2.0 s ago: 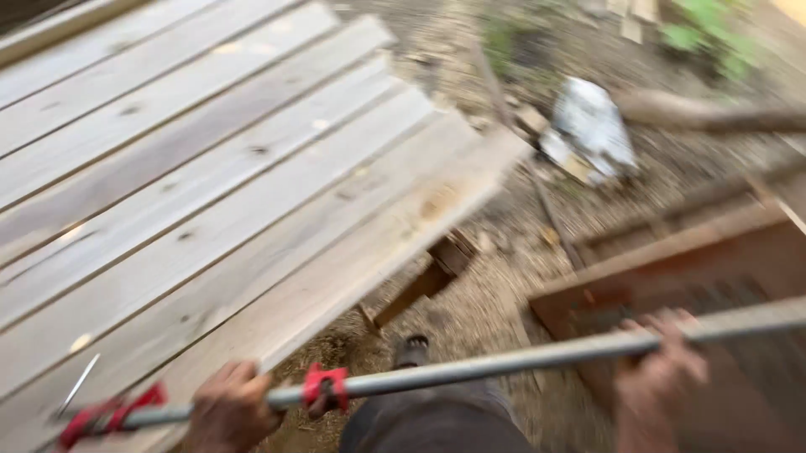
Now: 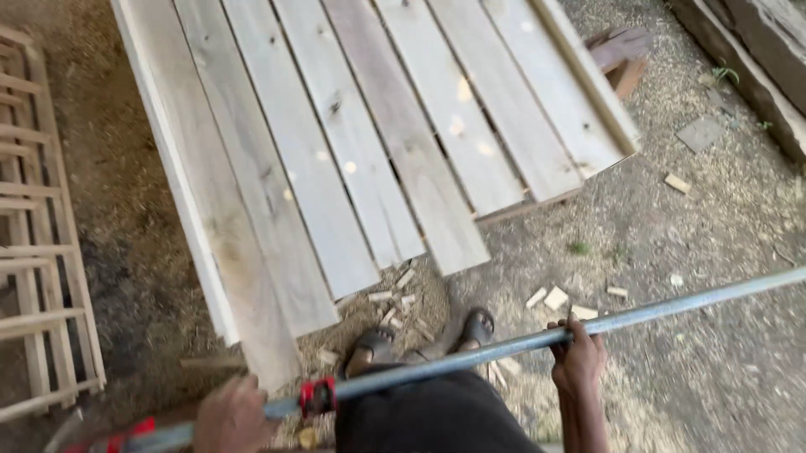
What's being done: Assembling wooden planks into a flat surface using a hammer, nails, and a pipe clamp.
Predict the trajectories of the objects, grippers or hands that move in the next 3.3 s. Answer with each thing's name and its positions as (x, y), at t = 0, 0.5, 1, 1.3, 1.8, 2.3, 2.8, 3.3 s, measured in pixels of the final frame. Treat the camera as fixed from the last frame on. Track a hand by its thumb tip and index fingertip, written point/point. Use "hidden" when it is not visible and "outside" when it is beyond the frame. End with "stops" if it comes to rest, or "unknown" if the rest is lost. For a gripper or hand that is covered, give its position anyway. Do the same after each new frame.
long metal pipe clamp with red jaws: (485, 354) (557, 272) (541, 225) (466, 265) (414, 223) (443, 300) (459, 330) (502, 324)
right hand: (588, 345)/(583, 344) (598, 238)/(601, 235) (560, 206)/(565, 201) (533, 202)/(533, 198) (537, 191)/(546, 183) (368, 252)/(397, 249) (400, 259)/(416, 284) (427, 273)/(439, 295)

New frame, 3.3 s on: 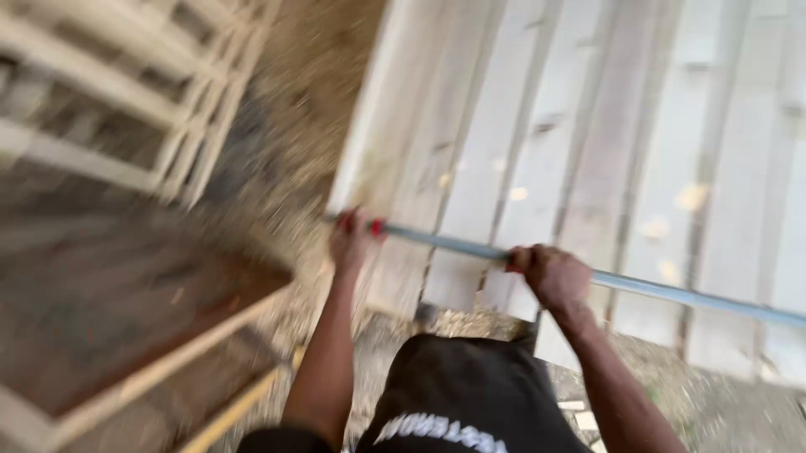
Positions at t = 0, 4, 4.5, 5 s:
long metal pipe clamp with red jaws: (598, 278) (467, 64) (506, 69) (495, 158)
right hand: (511, 250)/(525, 266) outside (456, 179)/(463, 160) (429, 180)/(430, 177)

